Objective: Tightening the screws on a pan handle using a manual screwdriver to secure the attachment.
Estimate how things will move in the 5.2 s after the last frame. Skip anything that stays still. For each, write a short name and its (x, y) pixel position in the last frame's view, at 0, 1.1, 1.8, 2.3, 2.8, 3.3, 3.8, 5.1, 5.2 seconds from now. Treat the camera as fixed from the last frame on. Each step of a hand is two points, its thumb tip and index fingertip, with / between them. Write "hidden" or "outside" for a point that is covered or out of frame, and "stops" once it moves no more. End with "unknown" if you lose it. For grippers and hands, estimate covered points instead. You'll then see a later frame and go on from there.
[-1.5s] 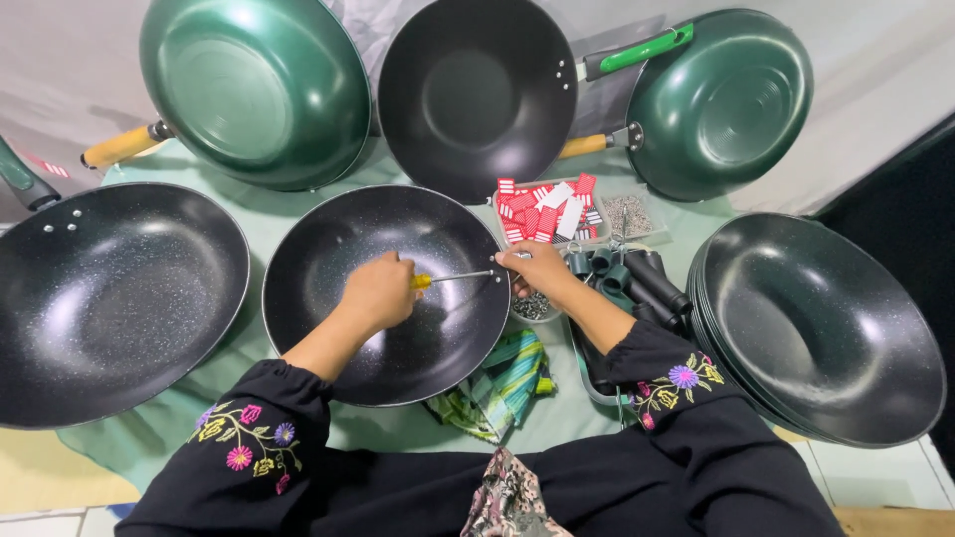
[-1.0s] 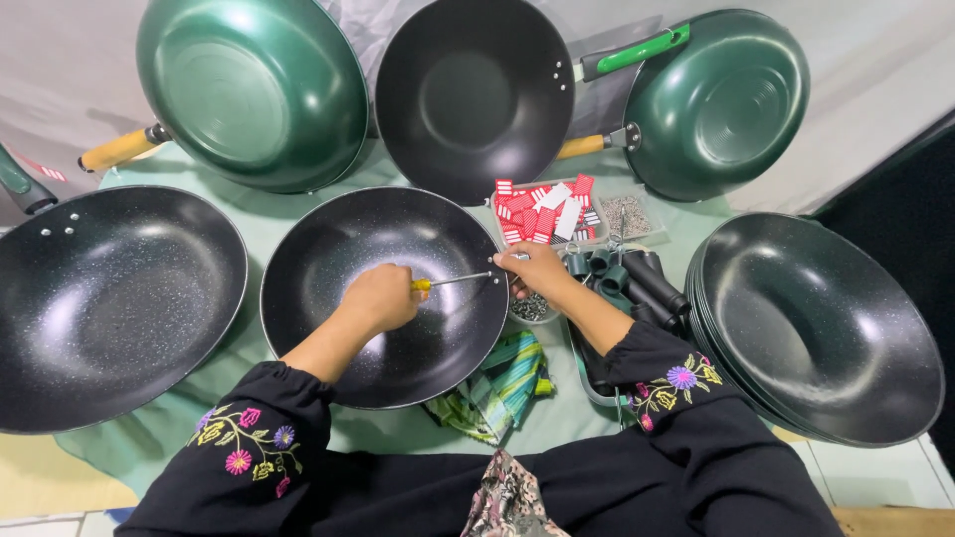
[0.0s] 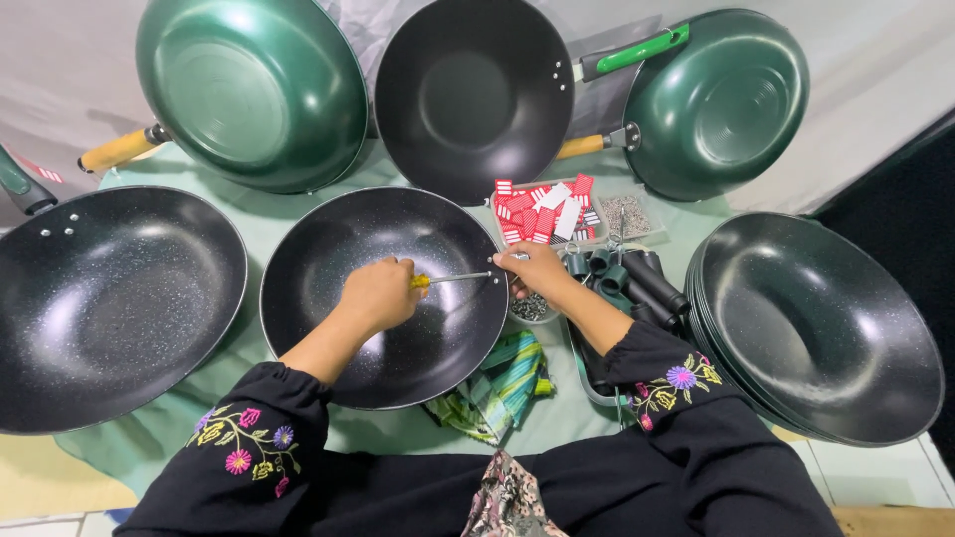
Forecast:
left hand: (417, 295)/(405, 279) (418, 296)/(408, 277) (424, 297)/(411, 287) (425, 292)/(417, 288) stops

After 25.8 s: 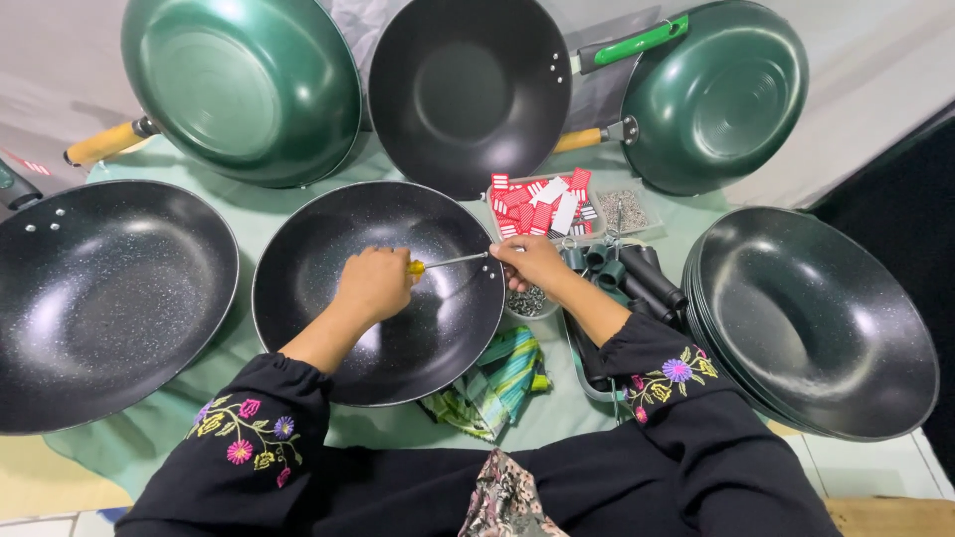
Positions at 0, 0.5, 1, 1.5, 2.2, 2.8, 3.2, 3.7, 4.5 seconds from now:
yellow-handled screwdriver: (422, 265) (422, 267) (424, 269) (422, 268) (424, 266) (424, 267) (423, 266) (424, 269) (445, 263)
left hand: (409, 281)/(401, 264) (412, 283)/(399, 267) (416, 286)/(403, 273) (412, 286)/(401, 269) (414, 285)/(401, 272) (417, 283)/(401, 273) (416, 282)/(404, 267) (420, 286)/(408, 267) (458, 275)/(447, 272)
right hand: (493, 248)/(495, 253) (494, 249)/(496, 252) (494, 249)/(495, 252) (493, 249)/(495, 253) (494, 249)/(495, 252) (494, 249)/(495, 252) (493, 248)/(495, 251) (493, 248)/(495, 250) (524, 232)/(523, 221)

